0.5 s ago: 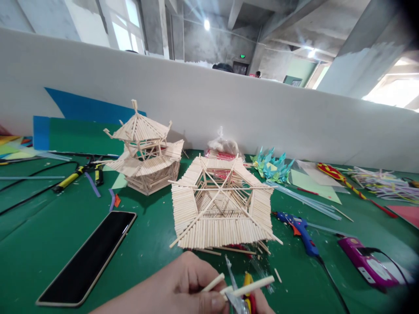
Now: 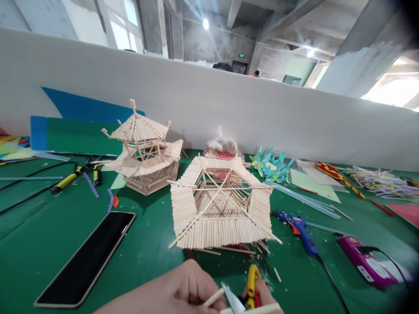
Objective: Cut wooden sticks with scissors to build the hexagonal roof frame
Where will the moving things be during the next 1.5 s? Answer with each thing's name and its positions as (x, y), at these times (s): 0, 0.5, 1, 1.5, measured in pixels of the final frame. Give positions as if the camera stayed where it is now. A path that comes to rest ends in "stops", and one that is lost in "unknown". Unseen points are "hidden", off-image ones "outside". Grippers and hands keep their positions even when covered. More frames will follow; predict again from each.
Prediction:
long wooden stick: (261, 310) (246, 307) outside (242, 309)

